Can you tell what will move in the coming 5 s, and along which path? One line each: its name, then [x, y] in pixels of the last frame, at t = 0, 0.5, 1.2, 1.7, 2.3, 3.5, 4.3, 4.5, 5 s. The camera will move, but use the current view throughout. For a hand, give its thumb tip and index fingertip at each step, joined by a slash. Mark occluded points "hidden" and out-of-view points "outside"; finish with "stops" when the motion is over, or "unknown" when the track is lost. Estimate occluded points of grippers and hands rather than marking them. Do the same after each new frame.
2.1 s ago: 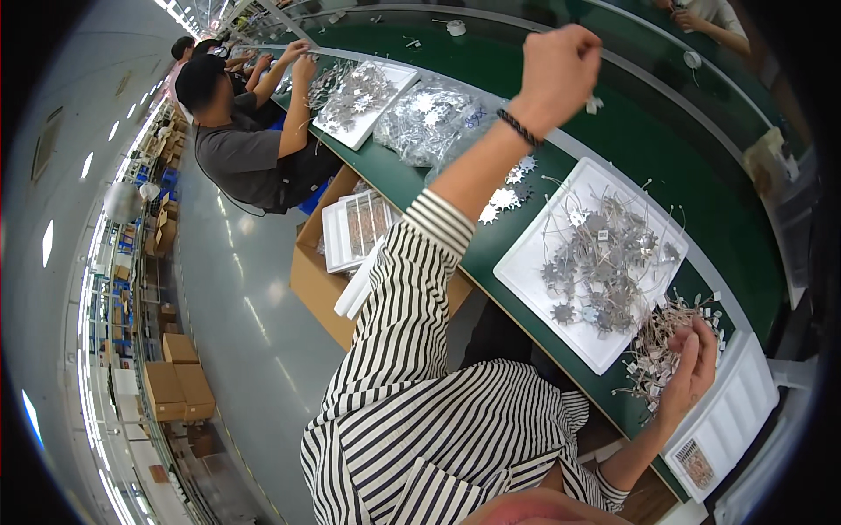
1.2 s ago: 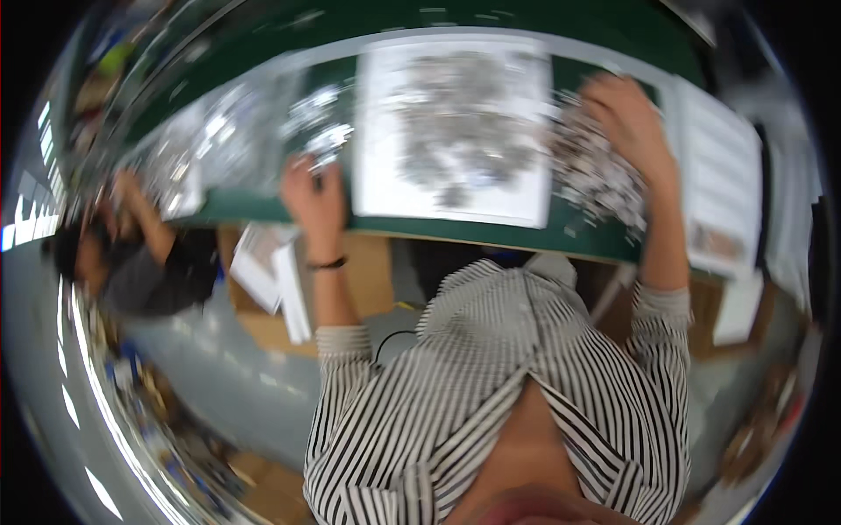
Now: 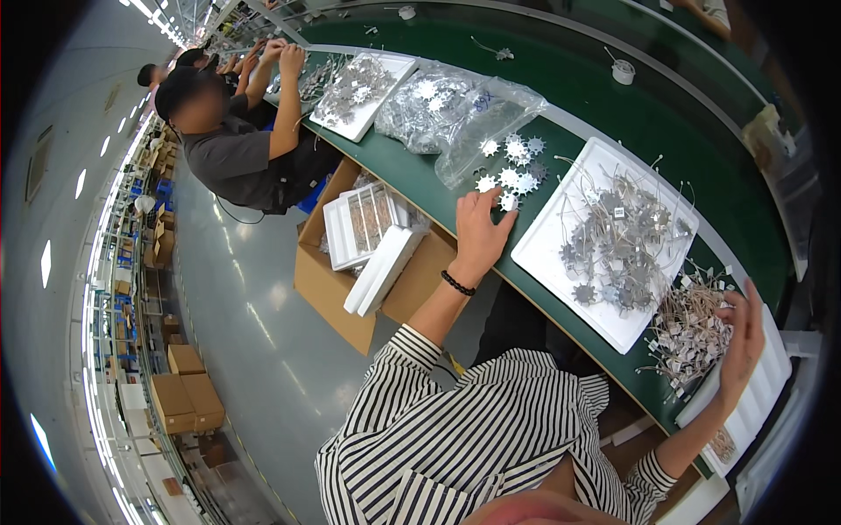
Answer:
metal star disc: [509, 201] [505, 190] [631, 250] [634, 261] [654, 292] hidden hidden hidden hidden
thin wire with white tag: hidden hidden [656, 261] [637, 268] [653, 263] hidden hidden hidden hidden
metal star disc: hidden hidden hidden hidden hidden [485, 182] [476, 163] stops
left hand: [512, 213]/[501, 195] [507, 200]/[498, 183] [620, 272]/[622, 230] [622, 271]/[629, 241] [654, 244]/[656, 227] [499, 198]/[487, 175] [463, 153]/[453, 143] [476, 143]/[470, 140] [557, 93]/[549, 86]
right hand: [733, 303]/[731, 284] [722, 295]/[721, 271] [652, 278]/[658, 264] [642, 281]/[646, 269] [640, 297]/[656, 262] [701, 345]/[699, 331] [697, 338]/[697, 327] [697, 339]/[698, 328] [702, 365]/[704, 356]

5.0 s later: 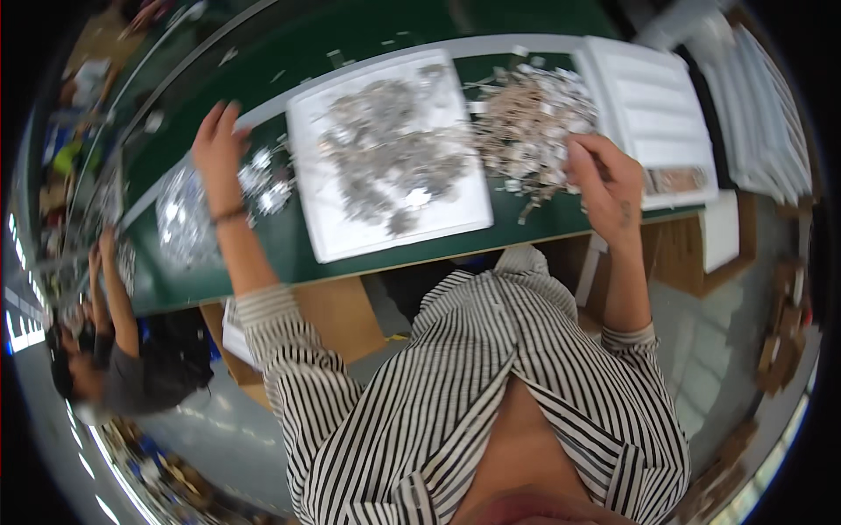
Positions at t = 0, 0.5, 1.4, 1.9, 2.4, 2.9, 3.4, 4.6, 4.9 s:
metal star disc: [249, 220] [247, 224] [302, 195] [312, 191] [350, 184] [373, 131] outside hidden hidden
thin wire with white tag: hidden [501, 85] [327, 212] [324, 205] [349, 183] [373, 135] outside hidden hidden
left hand: [231, 110]/[229, 107] [253, 226]/[244, 222] [294, 215]/[281, 187] [297, 214]/[287, 187] [321, 198]/[325, 179] [360, 140]/[352, 127] outside outside outside
right hand: [577, 155]/[570, 145] [513, 87]/[510, 90] [341, 216]/[349, 223] [334, 211]/[346, 225] [359, 192]/[350, 197] [391, 137]/[373, 132] outside unknown

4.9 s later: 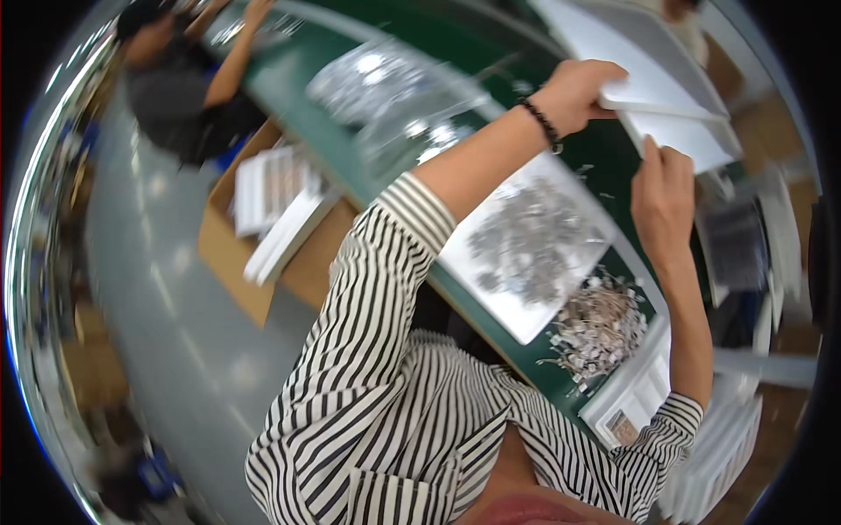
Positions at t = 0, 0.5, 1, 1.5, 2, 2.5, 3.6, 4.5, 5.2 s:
white foam tray: [657, 94] [278, 54] [200, 163] [276, 196] [280, 199] [281, 199] [272, 236] [284, 233] [284, 233]
white foam tray: [644, 66] [353, 43] [288, 72] stops
left hand: [636, 88]/[626, 79] [276, 65]/[271, 53] [187, 225]/[196, 217] [240, 234]/[242, 236] [260, 190]/[264, 188] [279, 244]/[278, 245] [230, 261]/[241, 250] [474, 182]/[468, 162] [403, 217]/[403, 205]
right hand: [649, 166]/[646, 133] [515, 172]/[498, 142] [589, 282]/[585, 267] [589, 324]/[591, 311] [587, 340]/[594, 329] [590, 356]/[589, 346] [558, 332]/[556, 324] [595, 354]/[605, 338] [580, 303]/[582, 296]

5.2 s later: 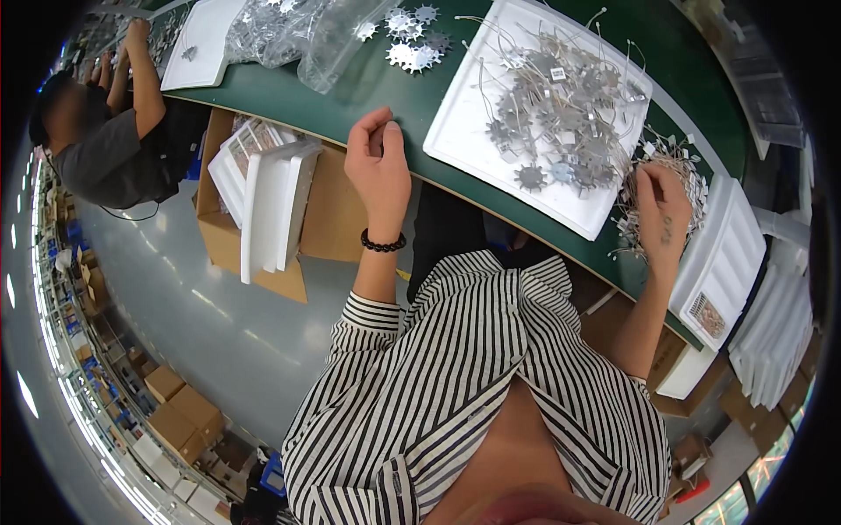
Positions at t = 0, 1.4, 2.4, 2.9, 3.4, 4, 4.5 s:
metal star disc: hidden [412, 24] [505, 49] [568, 82] [573, 93] [572, 96] [581, 119]
thin wire with white tag: hidden [652, 146] [682, 124] [676, 117] [588, 116] [585, 115] [589, 137]
left hand: [393, 128]/[388, 115] [400, 33]/[381, 25] [475, 62]/[452, 41] [548, 101]/[516, 61] [559, 114]/[534, 70] [555, 119]/[537, 76] [562, 149]/[578, 126]
right hand: [640, 178]/[638, 168] [661, 159]/[661, 147] [695, 115]/[685, 109] [677, 127]/[670, 119] [599, 137]/[592, 142] [598, 117]/[581, 134] [595, 130]/[579, 139]

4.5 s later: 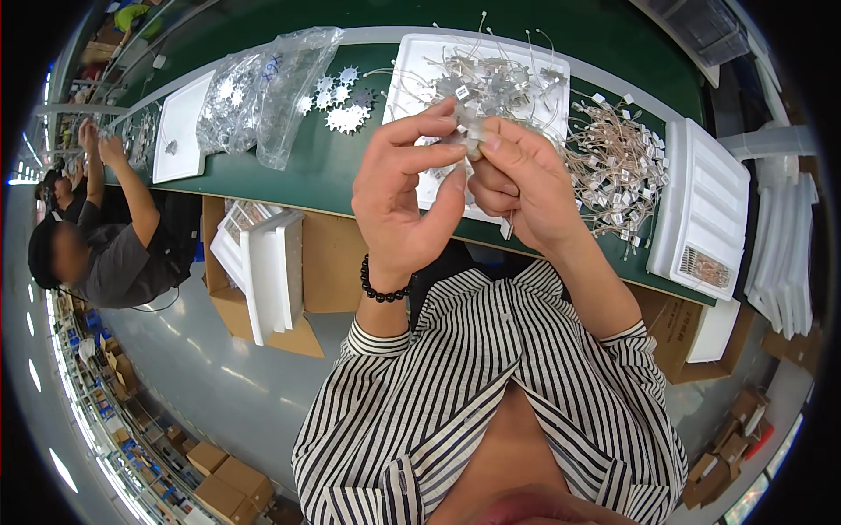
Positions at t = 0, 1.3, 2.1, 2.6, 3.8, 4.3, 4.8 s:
metal star disc: [467, 134] [473, 163] [371, 3] [212, 33] stops
thin wire with white tag: [477, 147] [402, 172] outside hidden hidden hidden hidden
metal star disc: hidden hidden hidden hidden [339, 90] [318, 184] [410, 130]
thin wire with white tag: hidden hidden hidden hidden hidden [571, 80] [638, 90]
left hand: [456, 167]/[452, 145] [340, 172]/[344, 156] outside [326, 18]/[324, 12] [358, 93]/[332, 78] [322, 174]/[312, 161] [398, 135]/[390, 117]
right hand: [481, 138]/[469, 152] [457, 200]/[455, 150] [556, 204]/[554, 168] [582, 226]/[576, 206] [628, 141]/[628, 133] [575, 90]/[578, 89] [660, 65]/[658, 52]

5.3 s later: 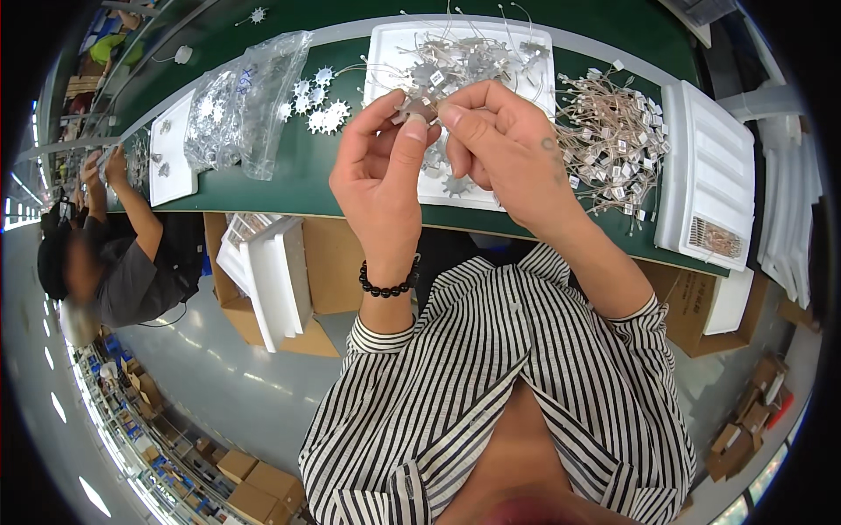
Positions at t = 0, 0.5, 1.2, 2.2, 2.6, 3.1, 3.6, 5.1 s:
metal star disc: [419, 106] [415, 116] [435, 126] [416, 3] outside stops
thin wire with white tag: [443, 112] [439, 128] [412, 130] outside outside outside [267, 3] hidden
left hand: [422, 127]/[399, 97] [417, 136]/[399, 112] [408, 160]/[401, 127] outside [260, 53]/[252, 53] outside [203, 51]/[194, 48] [288, 107]/[285, 103]
right hand: [451, 113]/[438, 117] [447, 113]/[433, 118] [416, 115]/[404, 96] [574, 142]/[567, 105] [563, 197]/[546, 168] [581, 214]/[569, 200] [528, 235]/[514, 223] [631, 93]/[625, 77]

